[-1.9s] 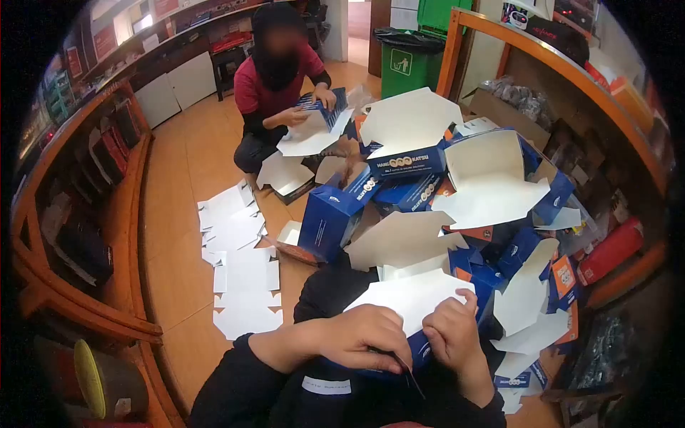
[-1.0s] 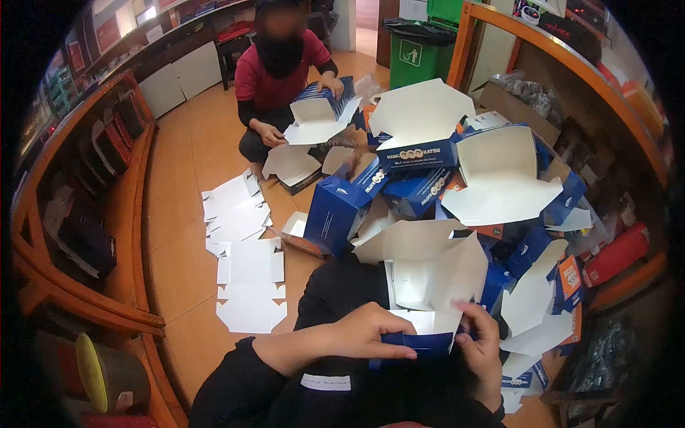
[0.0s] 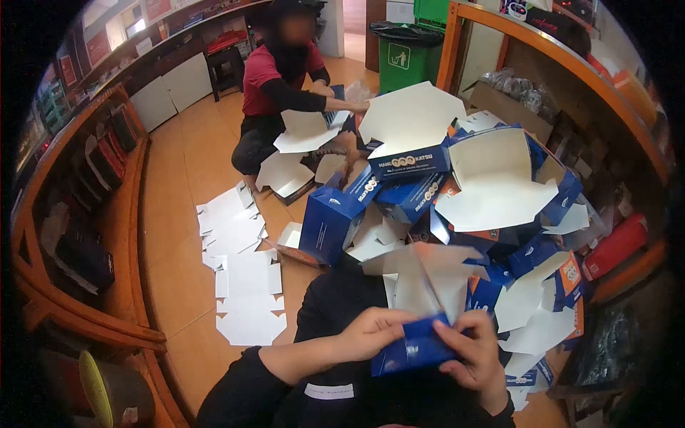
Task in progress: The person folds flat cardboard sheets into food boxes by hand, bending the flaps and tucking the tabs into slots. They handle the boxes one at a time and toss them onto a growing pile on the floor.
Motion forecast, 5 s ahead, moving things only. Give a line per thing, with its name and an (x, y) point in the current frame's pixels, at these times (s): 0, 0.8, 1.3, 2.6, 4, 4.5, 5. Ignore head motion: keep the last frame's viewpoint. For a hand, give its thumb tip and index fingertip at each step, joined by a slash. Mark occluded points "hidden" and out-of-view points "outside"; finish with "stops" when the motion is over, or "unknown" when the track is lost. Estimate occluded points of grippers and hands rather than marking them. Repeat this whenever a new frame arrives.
blue and orange cardboard food box: (423, 316) (315, 268) (314, 275) (477, 197) stops
blue and orange cardboard food box: (249, 297) (249, 297) (249, 297) (238, 303) (173, 236) (358, 347) (378, 377)
left hand: (408, 329)/(424, 325) (323, 272)/(326, 251) (325, 281)/(326, 255) (279, 300)/(273, 293) (166, 277)/(164, 242) (272, 389)/(317, 364) (379, 364)/(380, 372)
right hand: (431, 364)/(434, 331) (330, 308)/(316, 270) (341, 285)/(333, 223) (476, 266)/(487, 274) (495, 329)/(504, 324) (396, 340)/(422, 297) (410, 405)/(410, 383)

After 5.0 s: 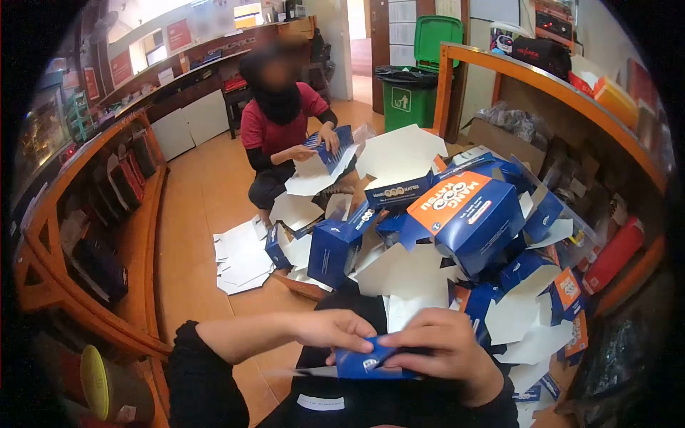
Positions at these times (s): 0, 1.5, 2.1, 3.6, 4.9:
blue and orange cardboard food box: (369, 358) (342, 282) (301, 288) (376, 329) (341, 313)
left hand: (371, 346)/(372, 359) (342, 312)/(346, 276) (320, 301)/(323, 268) (345, 329)/(349, 321) (340, 305)/(334, 282)
right hand: (393, 371)/(390, 343) (357, 336)/(355, 297) (340, 313)/(345, 255) (394, 326)/(394, 307) (353, 343)/(346, 302)

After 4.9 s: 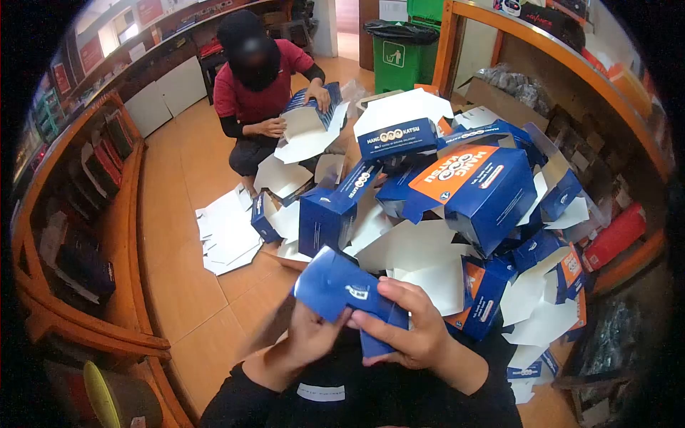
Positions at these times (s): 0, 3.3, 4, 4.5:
blue and orange cardboard food box: (342, 300) (313, 229) stops
blue and orange cardboard food box: (228, 228) hidden (215, 265) (207, 242)

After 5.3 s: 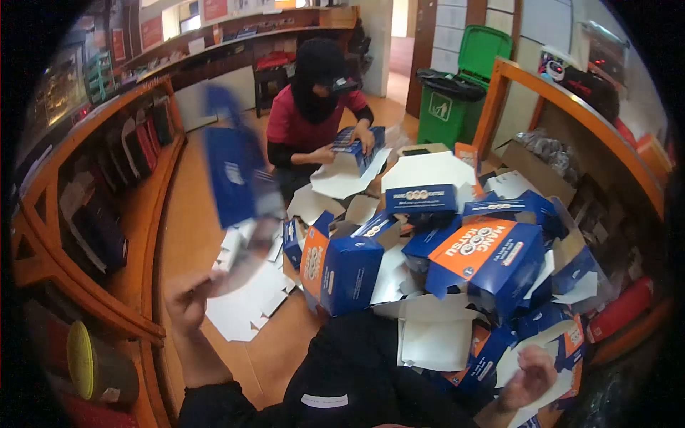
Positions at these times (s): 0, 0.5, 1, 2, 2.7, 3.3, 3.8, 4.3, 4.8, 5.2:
blue and orange cardboard food box: (236, 182) (399, 393) (443, 418) (461, 417) (527, 375) (544, 392) (537, 382) (476, 420) (485, 405) (469, 405)
left hand: (204, 279)/(209, 269) (251, 378)/(273, 375) (407, 425)/(413, 411) (457, 403)/(464, 398) (510, 424)/(537, 378) outside (481, 366)/(540, 315) outside outside/(473, 407) (446, 423)/(453, 414)
right hand: (517, 370)/(539, 353) (486, 389)/(512, 344) (481, 426)/(501, 414) outside/(494, 425) outside/(553, 423) outside outside outside/(488, 422) (491, 417)/(503, 413) outside

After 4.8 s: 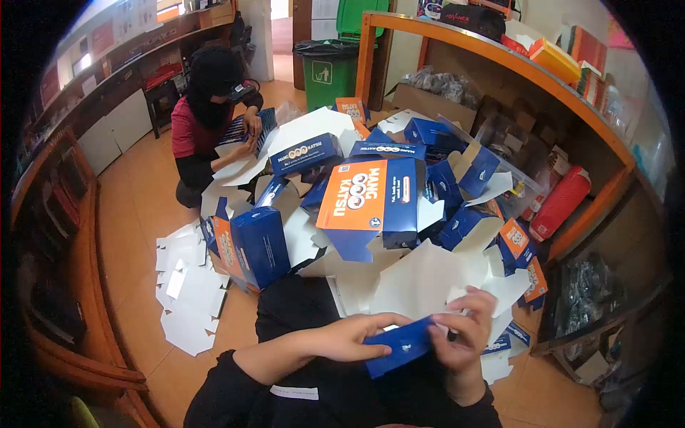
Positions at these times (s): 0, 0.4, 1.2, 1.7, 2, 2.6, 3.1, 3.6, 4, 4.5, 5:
blue and orange cardboard food box: (369, 201) (369, 201) (369, 201) (369, 201) (369, 201) (369, 201) (369, 201) (369, 201) (372, 320) (368, 326) (312, 220)
blue and orange cardboard food box: (417, 316) (405, 322) (427, 327) (457, 284) (439, 310) (486, 235) (469, 247) (467, 238) (483, 142) (452, 129) (379, 186)
left hand: (392, 355)/(412, 323) (391, 347)/(396, 337) (406, 337)/(423, 318) (470, 339)/(479, 293) (495, 336)/(507, 302) (490, 329)/(509, 280) (428, 306)/(447, 228) (392, 284)/(407, 225) (352, 340)/(379, 284) (325, 352)/(365, 318) (238, 301)/(213, 205)
right hand: (428, 326)/(436, 316) (427, 365)/(430, 342) (433, 388)/(447, 366) (455, 388)/(508, 350) (489, 368)/(535, 309) (545, 263)/(557, 226) (522, 261)/(516, 233) (464, 311)/(489, 242) (455, 198)/(513, 166) (435, 171)/(489, 148) (462, 237)/(497, 196)

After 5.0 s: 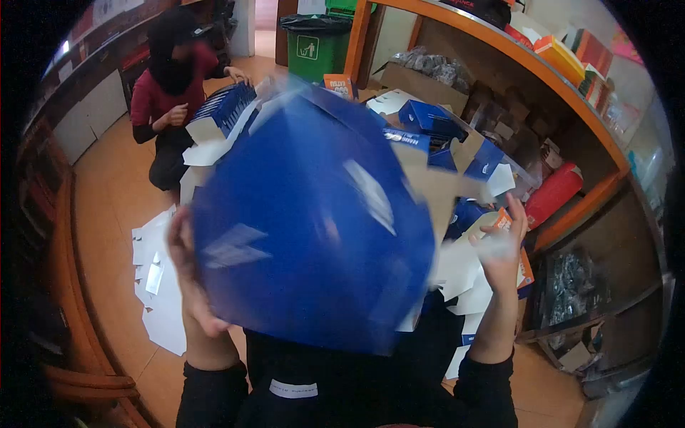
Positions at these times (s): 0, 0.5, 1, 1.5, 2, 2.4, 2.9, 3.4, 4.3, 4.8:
blue and orange cardboard food box: (310, 219) (412, 107) (418, 138) (351, 107) stops
blue and orange cardboard food box: (374, 172) (293, 232) stops
blue and orange cardboard food box: (163, 300) (163, 300) (163, 300) (163, 300) (163, 300) (170, 302) (169, 288) (159, 146) (459, 386) (544, 333)
left hand: (232, 332)/(188, 207) (370, 178)/(357, 107) (375, 176)/(396, 133) (364, 162)/(376, 150) (163, 251)/(148, 248) (197, 302)/(192, 298) (159, 285)/(160, 285) (160, 254)/(149, 234) (460, 335)/(473, 327) (496, 296)/(496, 220)
right hand: (472, 238)/(511, 196) (486, 288)/(512, 255) (495, 296)/(515, 268) (496, 299)/(517, 269) (485, 282)/(502, 254) (488, 272)/(506, 245) (503, 268)/(514, 243) (488, 311)/(498, 266) (473, 362)/(495, 330) (472, 376)/(520, 346)

